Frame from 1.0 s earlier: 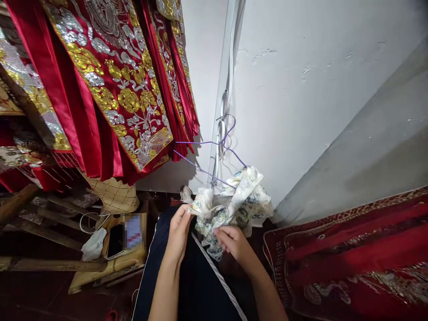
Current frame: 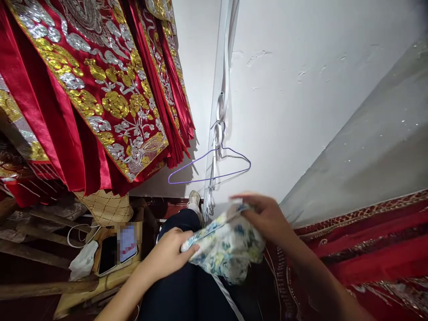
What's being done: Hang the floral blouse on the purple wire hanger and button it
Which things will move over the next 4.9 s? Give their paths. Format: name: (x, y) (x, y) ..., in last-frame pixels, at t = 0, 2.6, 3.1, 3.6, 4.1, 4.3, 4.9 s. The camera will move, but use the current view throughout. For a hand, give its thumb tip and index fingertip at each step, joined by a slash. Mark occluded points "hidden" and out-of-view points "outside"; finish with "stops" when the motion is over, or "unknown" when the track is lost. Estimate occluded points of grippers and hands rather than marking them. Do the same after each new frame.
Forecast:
floral blouse: (227, 245) (223, 195) (239, 187) (221, 190) (236, 201) (237, 205) (240, 209)
purple wire hanger: (213, 164) (220, 156) (228, 150) (219, 144) (237, 139) (237, 131) (238, 138)
left hand: (200, 246)/(192, 253) (168, 175)/(164, 185) (175, 189)/(168, 198) (163, 179)/(154, 192) (167, 185)/(163, 196) (162, 181)/(157, 190) (177, 190)/(174, 193)

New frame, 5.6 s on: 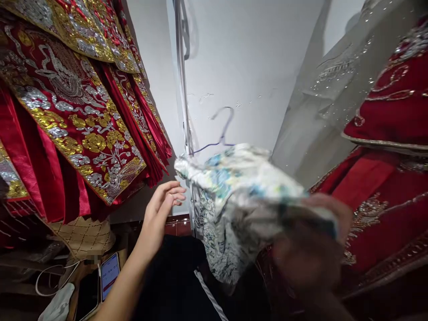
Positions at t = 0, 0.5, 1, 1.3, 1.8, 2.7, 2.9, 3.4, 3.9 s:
floral blouse: (237, 205) (183, 275) (199, 214) (195, 217) (198, 208) (187, 211) (187, 210) (197, 207) (189, 211)
purple wire hanger: (219, 146) (174, 225) (181, 168) (181, 167) (190, 162) (189, 181) stops
left hand: (171, 195)/(179, 187) (149, 251)/(156, 251) (145, 197)/(145, 192) (169, 209)/(168, 208) (178, 189)/(179, 195) (178, 235)/(183, 226) (183, 236)/(189, 231) (198, 248)/(199, 253) (198, 246)/(198, 251)
right hand: (281, 239)/(265, 226) (231, 201)/(228, 186) (230, 153)/(230, 162) (231, 154)/(227, 161) (240, 157)/(238, 161) (187, 242)/(190, 267) (193, 238)/(195, 261) (193, 245)/(193, 262) (197, 177)/(194, 187)

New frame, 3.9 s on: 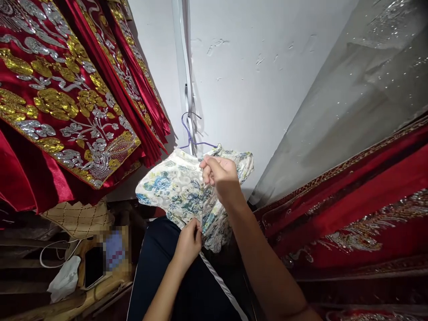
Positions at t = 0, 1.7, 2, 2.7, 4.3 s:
floral blouse: (194, 194) (184, 194) (191, 193) (207, 213) (187, 221)
left hand: (202, 229)/(203, 233) (112, 169)/(115, 171) (133, 213)/(130, 217) (185, 218)/(186, 216) (143, 215)/(151, 213)
right hand: (205, 157)/(201, 169) (196, 199)/(195, 207) (193, 216)/(195, 226) (189, 228)/(187, 241) (222, 185)/(224, 186)

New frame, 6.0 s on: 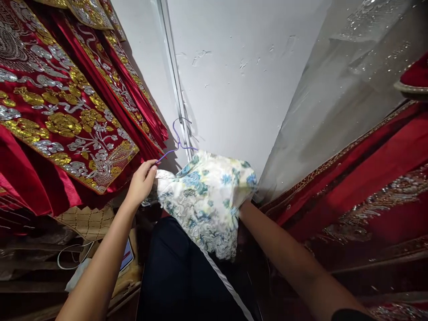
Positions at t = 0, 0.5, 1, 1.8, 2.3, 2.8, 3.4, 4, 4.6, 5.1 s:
floral blouse: (207, 198) (205, 188) (208, 180) (159, 256) (194, 186) (188, 197) (174, 195) (175, 196) (178, 197) (172, 194)
purple wire hanger: (181, 152) (176, 145) (172, 136) (148, 225) (190, 140) (177, 156) (180, 156) stops
left hand: (156, 168)/(160, 163) (146, 167)/(147, 166) (153, 163)/(151, 160) (170, 170)/(179, 189) (157, 195)/(173, 195) (173, 210)/(170, 201) (190, 225)/(186, 214) (196, 238)/(192, 221) (201, 242)/(201, 229) (172, 229)/(150, 223)

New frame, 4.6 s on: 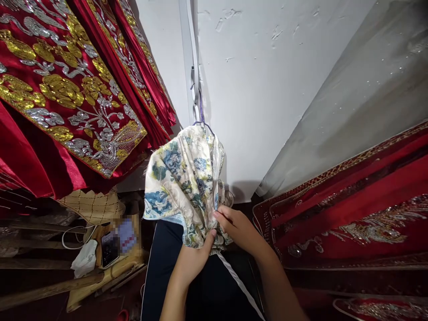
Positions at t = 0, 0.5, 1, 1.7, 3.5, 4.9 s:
floral blouse: (189, 185) (184, 182) (207, 180) (213, 180) (214, 236) (206, 198)
purple wire hanger: (204, 128) (204, 128) (204, 128) (204, 128) (204, 128) (228, 142)
left hand: (214, 233)/(212, 221) (183, 219)/(160, 211) (209, 219)/(213, 226) (199, 165)/(195, 145) (209, 213)/(218, 209) (164, 157)/(168, 150)
right hand: (215, 215)/(225, 226) (213, 217)/(212, 228) (215, 182)/(214, 191) (210, 156)/(206, 165) unknown

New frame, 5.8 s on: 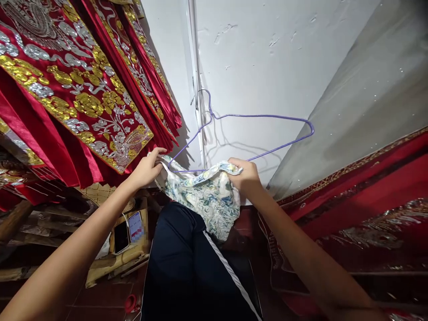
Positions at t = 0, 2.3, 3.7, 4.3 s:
floral blouse: (204, 196) (230, 167) (242, 196) (168, 222)
purple wire hanger: (227, 141) (208, 113) (209, 145) (158, 194)
left hand: (162, 165)/(169, 152) (179, 130)/(182, 130) (216, 128)/(212, 137) (184, 139)/(194, 143)
right hand: (228, 172)/(233, 176) (300, 106)/(268, 106) (303, 206)/(273, 204) (237, 147)/(234, 159)

